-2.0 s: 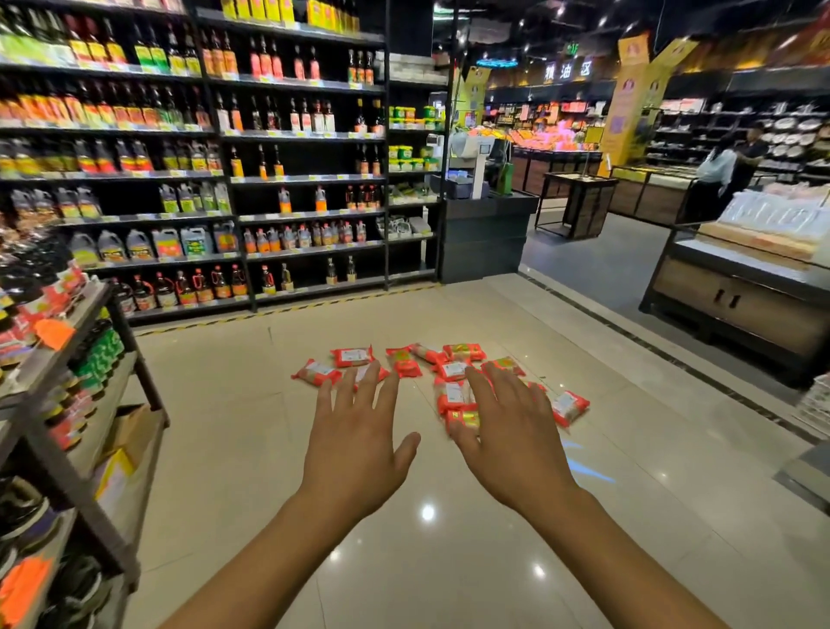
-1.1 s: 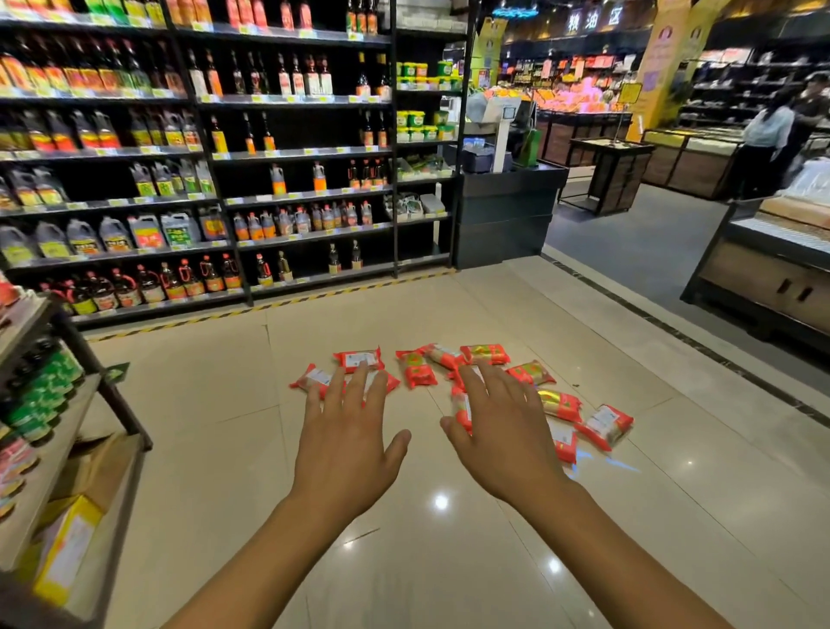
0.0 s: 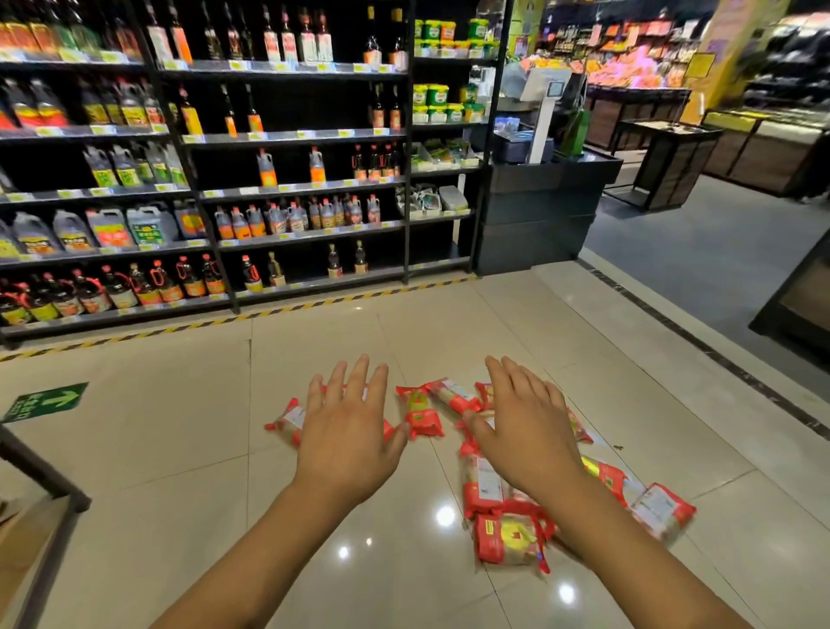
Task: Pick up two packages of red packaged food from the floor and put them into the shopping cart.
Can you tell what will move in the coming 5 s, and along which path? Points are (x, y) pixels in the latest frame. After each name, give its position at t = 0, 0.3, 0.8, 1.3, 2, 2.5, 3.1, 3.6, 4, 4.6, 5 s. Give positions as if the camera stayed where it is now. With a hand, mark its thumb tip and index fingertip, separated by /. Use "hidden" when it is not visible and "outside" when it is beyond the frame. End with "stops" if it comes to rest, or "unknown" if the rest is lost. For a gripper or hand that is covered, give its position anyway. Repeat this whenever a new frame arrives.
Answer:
red package with white label: (371, 433) (371, 433) (371, 433) (371, 433) (371, 433) (366, 432) (363, 417) (360, 283) (350, 166) (235, 120) (54, 136)
red package with gold leaf emblem: (420, 411) (420, 411) (420, 411) (420, 411) (420, 411) (418, 410) (411, 409) (406, 288) (398, 180) (285, 128) (135, 125)
left hand: (409, 409)/(380, 351) (395, 332)/(374, 292) (380, 283)/(362, 253) (373, 281)/(358, 270) (379, 366)/(369, 354) (370, 430)/(358, 415) (369, 412)/(356, 411) (365, 281)/(349, 282) (354, 169)/(329, 164) (234, 132)/(201, 111) (63, 152)/(9, 121)
right hand: (469, 401)/(490, 348) (449, 315)/(471, 279) (424, 277)/(440, 252) (423, 263)/(433, 252) (411, 362)/(420, 353) (411, 406)/(429, 402) (410, 406)/(423, 402) (403, 288)/(420, 283) (396, 181)/(413, 174) (293, 136)/(307, 120) (158, 133)/(160, 118)

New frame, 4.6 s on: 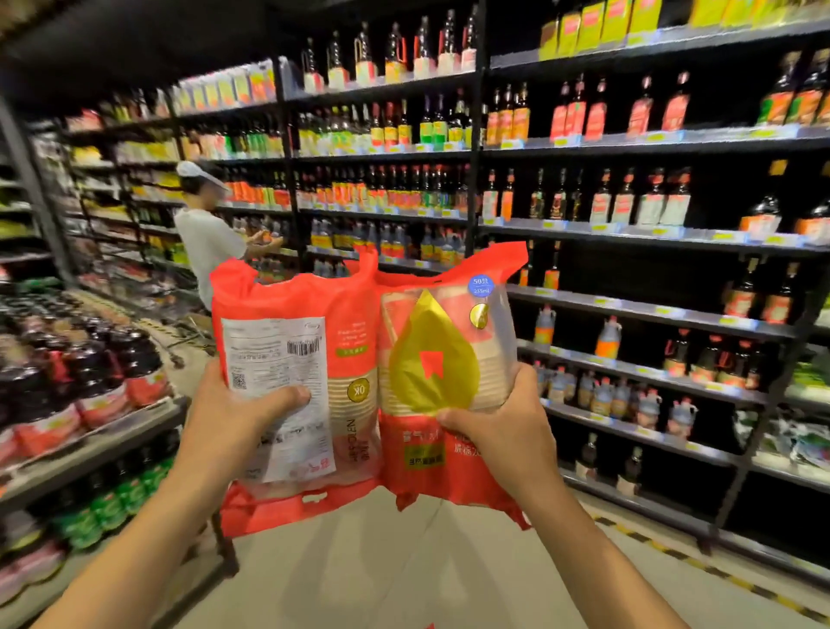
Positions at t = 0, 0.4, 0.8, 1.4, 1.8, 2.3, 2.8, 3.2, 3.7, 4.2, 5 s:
red package with white label: (298, 393) outside outside hidden hidden hidden hidden hidden hidden hidden hidden
red package with gold leaf emblem: (447, 383) (197, 364) outside outside hidden hidden hidden hidden hidden hidden hidden
left hand: (309, 399)/(289, 353) outside outside unknown
right hand: (436, 413)/(490, 382) (153, 401)/(227, 356) outside unknown

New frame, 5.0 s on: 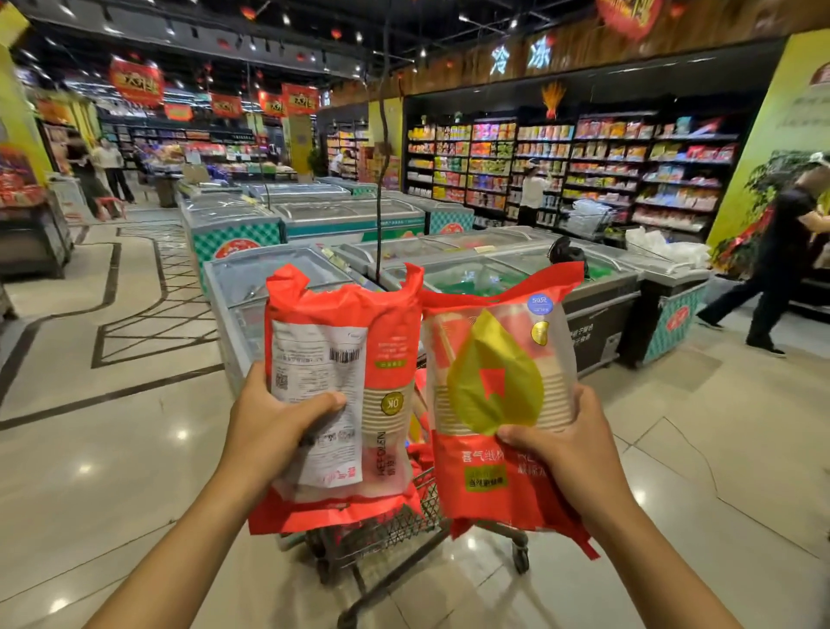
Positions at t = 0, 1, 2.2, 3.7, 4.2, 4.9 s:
red package with white label: (340, 399) (349, 365) (339, 451) (403, 363) hidden hidden
red package with gold leaf emblem: (502, 402) (460, 331) (402, 409) (437, 323) hidden hidden
left hand: (341, 403)/(307, 365) (353, 355)/(334, 344) (341, 422)/(325, 425) (341, 312)/(304, 285) (150, 407)/(35, 405) unknown
right hand: (496, 434)/(543, 394) (460, 338)/(476, 326) (410, 399)/(417, 391) (353, 307)/(339, 286) (146, 399)/(117, 353) unknown

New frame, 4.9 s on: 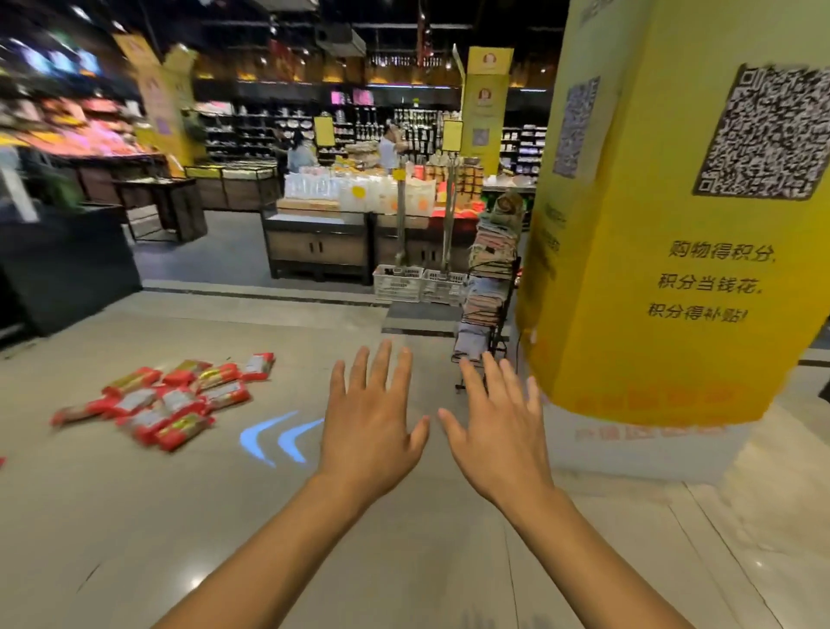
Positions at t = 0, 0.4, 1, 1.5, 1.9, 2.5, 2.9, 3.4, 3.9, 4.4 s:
left hand: (424, 424)/(395, 365) (359, 368)/(320, 316) (240, 365)/(181, 325) (128, 326)/(68, 295) (65, 315)/(6, 286) (3, 279)/outside outside outside outside outside
right hand: (439, 399)/(466, 348) (365, 363)/(370, 319) (251, 351)/(244, 309) (132, 325)/(127, 287) (77, 307)/(73, 278) (8, 266)/(2, 244) outside outside outside outside

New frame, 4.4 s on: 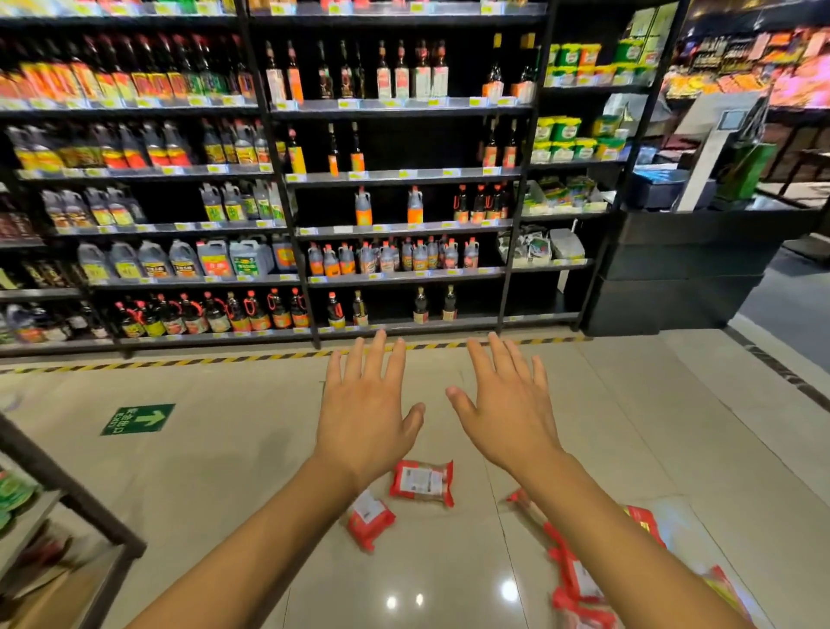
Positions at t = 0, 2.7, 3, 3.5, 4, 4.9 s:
red package with white label: (367, 516) (349, 455) (301, 364) (212, 246) (160, 264) outside
red package with white label: (423, 481) (406, 446) (354, 352) (278, 237) (216, 248) outside
left hand: (429, 395)/(399, 330) (356, 450)/(342, 464) (310, 369)/(292, 374) (231, 257)/(191, 262) (192, 255)/(130, 279) outside
right hand: (449, 378)/(471, 331) (402, 444)/(410, 435) (346, 342)/(361, 331) (275, 226)/(289, 215) (214, 236)/(217, 219) outside

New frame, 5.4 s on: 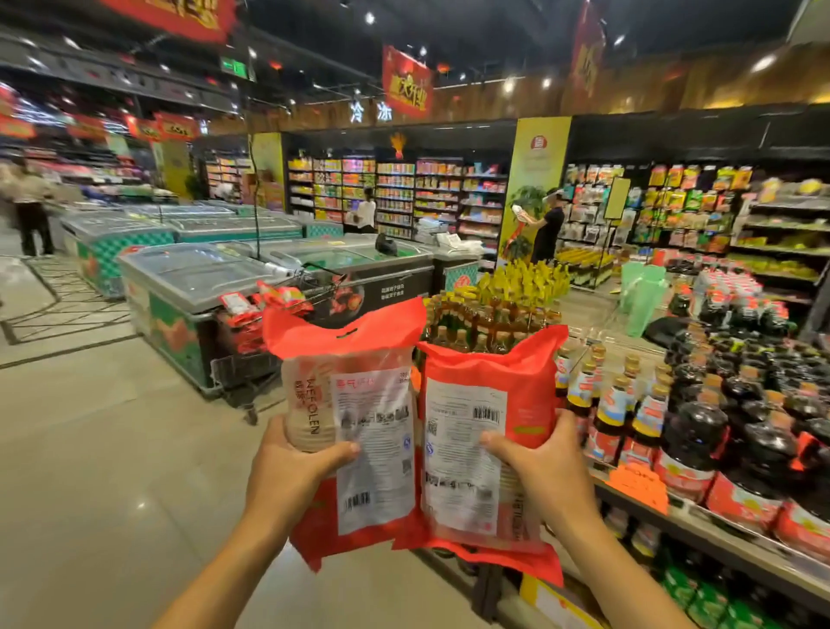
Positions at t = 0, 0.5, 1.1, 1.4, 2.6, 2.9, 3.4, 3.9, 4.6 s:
red package with white label: (353, 434) (297, 359) (272, 318) (249, 301) (236, 249) (239, 245) (235, 239) (244, 240) (243, 254)
red package with white label: (486, 451) (394, 363) (346, 318) (318, 303) (281, 258) (281, 252) (271, 243) (281, 244) (290, 256)
left hand: (364, 453)/(324, 423) (309, 370)/(270, 358) (283, 323)/(249, 318) (259, 306)/(230, 299) (243, 252)/(224, 250) (244, 247)/(227, 245) (239, 239)/(223, 239) (247, 240)/(234, 241) (245, 255)/(238, 253)
right hand: (477, 437)/(526, 410) (386, 352)/(418, 343) (341, 309)/(364, 306) (311, 296)/(334, 292) (277, 252)/(293, 253) (277, 245)/(292, 247) (268, 238)/(282, 238) (279, 239)/(291, 240) (289, 251)/(297, 251)

